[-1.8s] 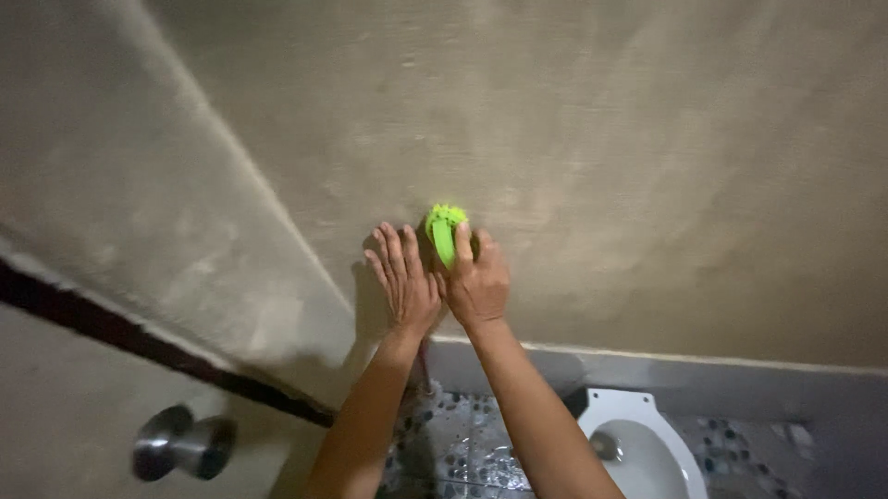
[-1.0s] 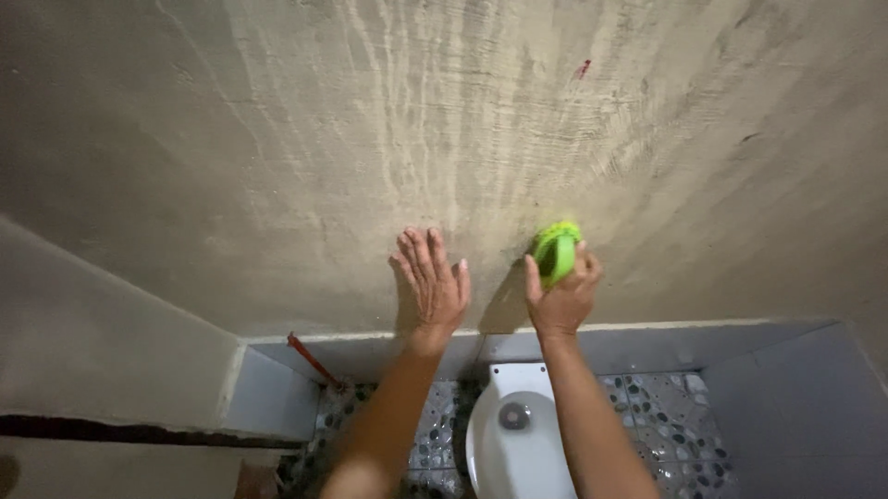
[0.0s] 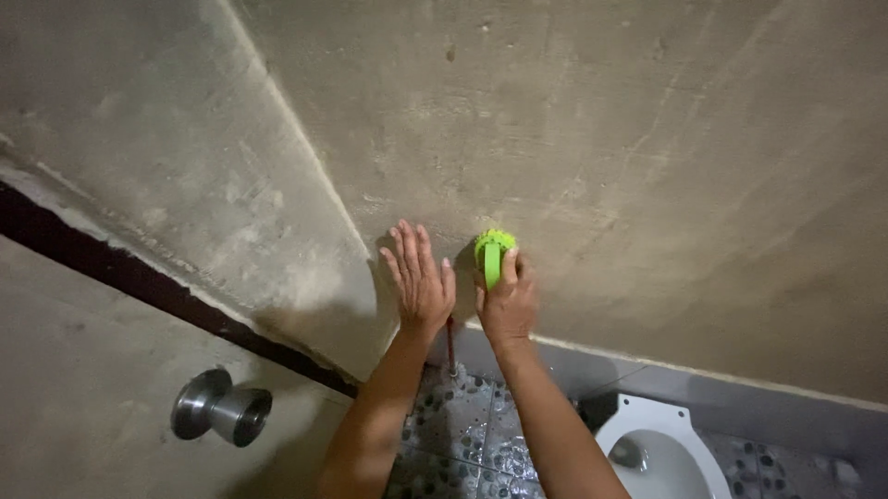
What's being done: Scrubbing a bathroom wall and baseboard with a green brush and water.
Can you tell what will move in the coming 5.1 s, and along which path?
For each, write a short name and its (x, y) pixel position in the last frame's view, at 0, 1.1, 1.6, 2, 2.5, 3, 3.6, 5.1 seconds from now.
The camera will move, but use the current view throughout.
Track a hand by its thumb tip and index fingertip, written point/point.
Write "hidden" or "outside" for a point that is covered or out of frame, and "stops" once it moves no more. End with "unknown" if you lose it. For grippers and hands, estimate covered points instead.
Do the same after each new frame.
green scrub brush: (494, 258) (624, 246) (593, 292) (649, 290) (656, 307) (496, 266) (687, 295) (549, 250)
left hand: (444, 260)/(417, 226) (612, 258)/(624, 222) (580, 284)/(603, 264) (515, 277)/(504, 239) (481, 279)/(449, 244) (460, 277)/(435, 241) (582, 291)/(566, 248) (486, 252)/(461, 215)
right hand: (481, 280)/(513, 252) (641, 258)/(646, 228) (603, 290)/(607, 267) (620, 305)/(674, 283) (619, 301)/(678, 319) (488, 288)/(521, 263) (658, 303)/(715, 293) (541, 277)/(556, 256)

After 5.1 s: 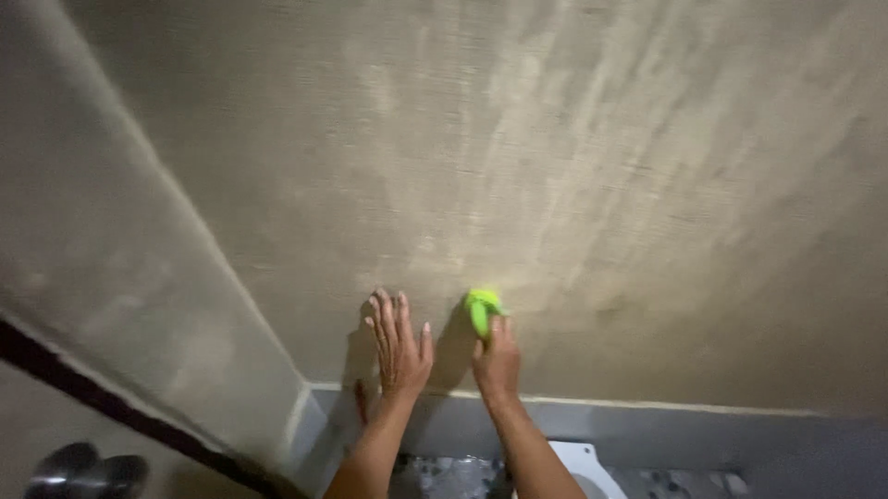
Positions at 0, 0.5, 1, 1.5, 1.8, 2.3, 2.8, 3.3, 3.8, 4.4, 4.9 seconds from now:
green scrub brush: (483, 312) (630, 328) (571, 320) (399, 325) (366, 327) (503, 357) (572, 342) (471, 332) (383, 346) (559, 355) (614, 362)
left hand: (425, 324)/(397, 293) (527, 338)/(501, 304) (468, 339)/(440, 307) (345, 350)/(312, 316) (356, 347)/(328, 315) (461, 376)/(431, 338) (484, 369)/(455, 331) (394, 360)/(361, 323) (351, 369)/(320, 332) (493, 375)/(468, 332) (537, 394)/(513, 351)
right hand: (481, 338)/(490, 317) (615, 340)/(633, 331) (553, 326)/(562, 330) (383, 337)/(394, 338) (351, 345)/(364, 336) (490, 376)/(495, 367) (562, 357)/(557, 354) (470, 343)/(460, 357) (368, 356)/(374, 356) (544, 365)/(556, 355) (613, 372)/(604, 365)

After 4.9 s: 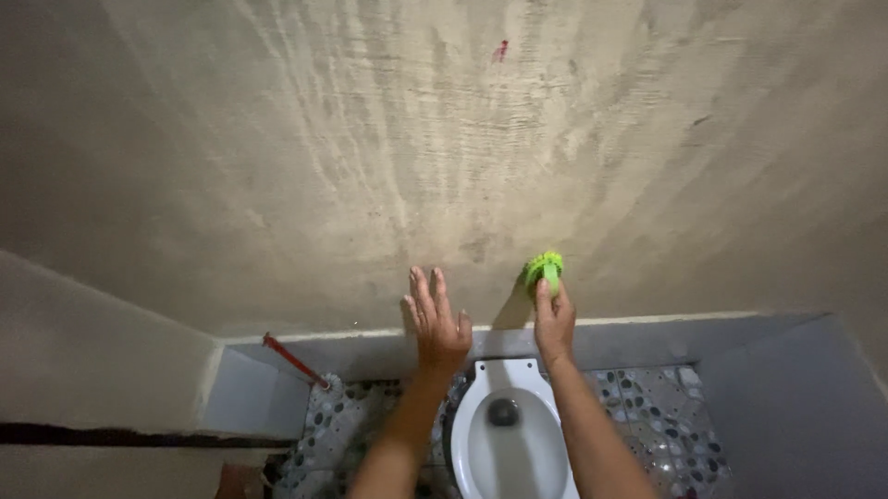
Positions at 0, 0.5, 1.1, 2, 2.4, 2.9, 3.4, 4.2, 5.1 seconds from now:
green scrub brush: (545, 273) (450, 269) (579, 252) (539, 241) (655, 240) (466, 236) (411, 256) (664, 250) (453, 247)
left hand: (461, 311)/(432, 269) (418, 319)/(385, 287) (456, 330)/(425, 289) (487, 315)/(451, 277) (548, 307)/(521, 263) (427, 300)/(389, 266) (384, 296)/(345, 264) (579, 279)/(544, 241) (385, 296)/(338, 260)
right hand: (542, 283)/(537, 277) (445, 280)/(444, 283) (574, 255)/(572, 253) (525, 253)/(526, 256) (657, 242)/(645, 242) (464, 244)/(457, 243) (396, 269)/(399, 272) (666, 254)/(653, 255) (452, 245)/(443, 257)

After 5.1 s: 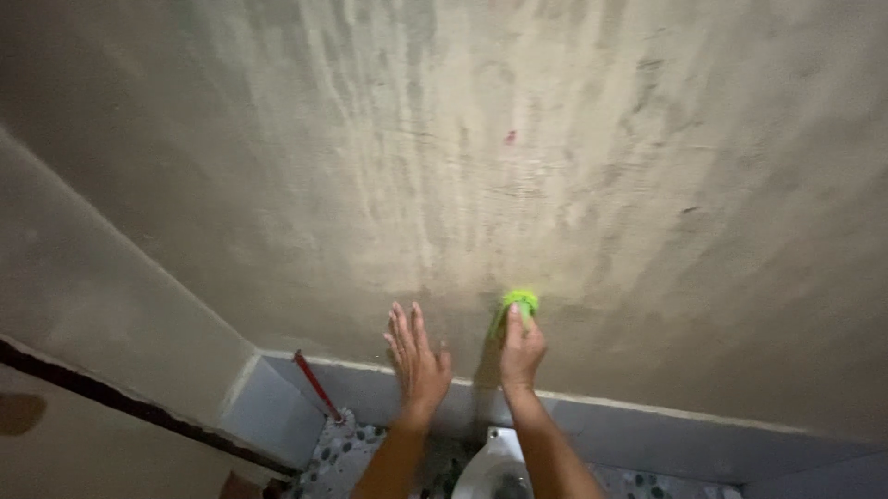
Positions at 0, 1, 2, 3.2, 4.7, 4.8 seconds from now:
green scrub brush: (516, 310) (674, 344) (529, 328) (739, 354) (476, 313) (507, 318)
left hand: (444, 345)/(409, 305) (586, 357)/(552, 314) (454, 350)/(424, 305) (619, 373)/(590, 325) (434, 341)/(407, 303) (452, 349)/(424, 307)
right hand: (516, 308)/(505, 318) (681, 339)/(663, 345) (531, 325)/(518, 329) (748, 346)/(728, 358) (468, 308)/(465, 315) (500, 314)/(492, 320)

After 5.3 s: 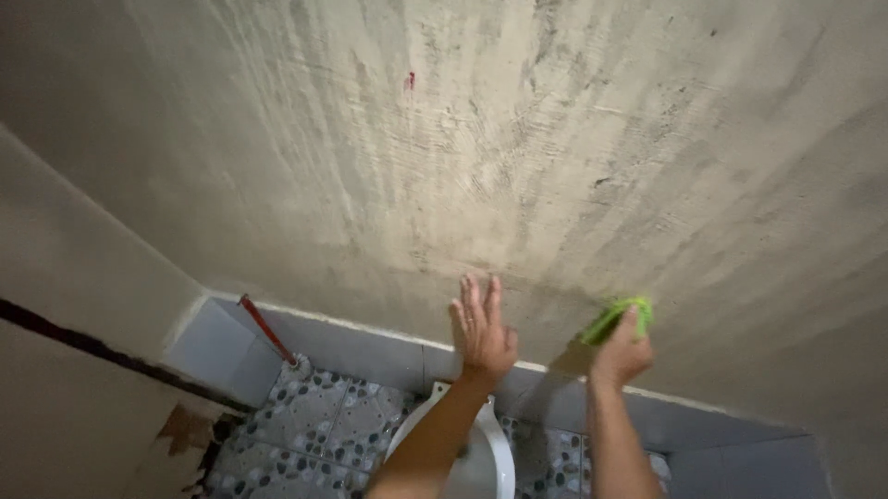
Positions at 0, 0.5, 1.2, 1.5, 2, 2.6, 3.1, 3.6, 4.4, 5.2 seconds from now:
green scrub brush: (620, 319) (535, 302) (315, 249) (345, 258) (504, 297) (579, 327) (511, 303) (302, 230) (402, 244) (499, 280)
left hand: (508, 326)/(487, 276) (427, 304)/(401, 262) (264, 257)/(227, 223) (308, 268)/(282, 235) (421, 298)/(399, 251) (445, 311)/(423, 267) (348, 285)/(328, 245) (294, 254)/(257, 219) (382, 280)/(382, 241) (418, 286)/(428, 251)
right hand: (633, 313)/(615, 321) (549, 297)/(530, 305) (301, 244)/(301, 256) (324, 254)/(337, 265) (490, 291)/(496, 295) (578, 316)/(591, 325) (505, 292)/(532, 300) (280, 230)/(314, 232) (382, 240)/(412, 247) (490, 269)/(518, 279)

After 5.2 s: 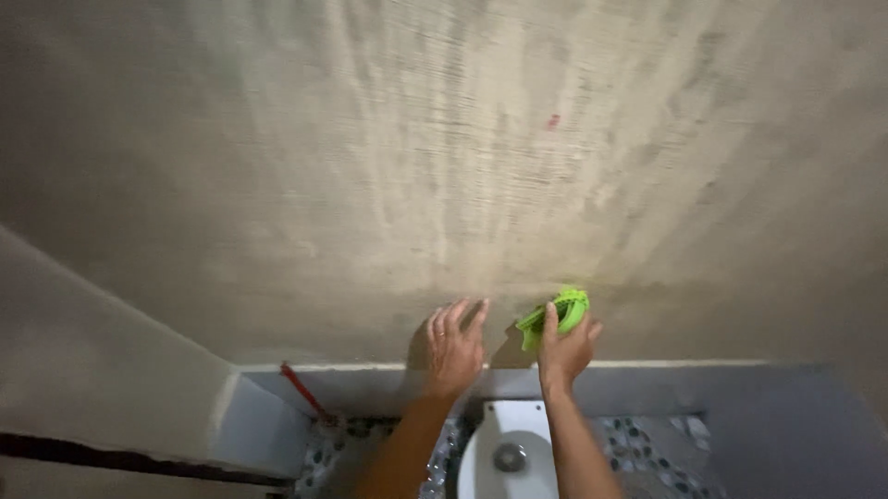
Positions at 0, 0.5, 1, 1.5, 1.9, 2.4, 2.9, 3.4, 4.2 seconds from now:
green scrub brush: (558, 315) (439, 311) (282, 301) (357, 305) (462, 305) (529, 318) (352, 311) (365, 314) (570, 320)
left hand: (477, 337)/(485, 301) (354, 326)/(333, 292) (269, 329)/(229, 294) (369, 334)/(317, 303) (457, 335)/(413, 295) (390, 337)/(358, 302) (270, 357)/(231, 328) (301, 360)/(268, 324) (469, 354)/(452, 311)
right hand: (548, 306)/(575, 310) (428, 301)/(460, 304) (265, 306)/(297, 304) (340, 315)/(365, 307) (442, 309)/(471, 309) (518, 314)/(542, 322) (336, 316)/(364, 313) (358, 335)/(369, 318) (549, 321)/(563, 324)

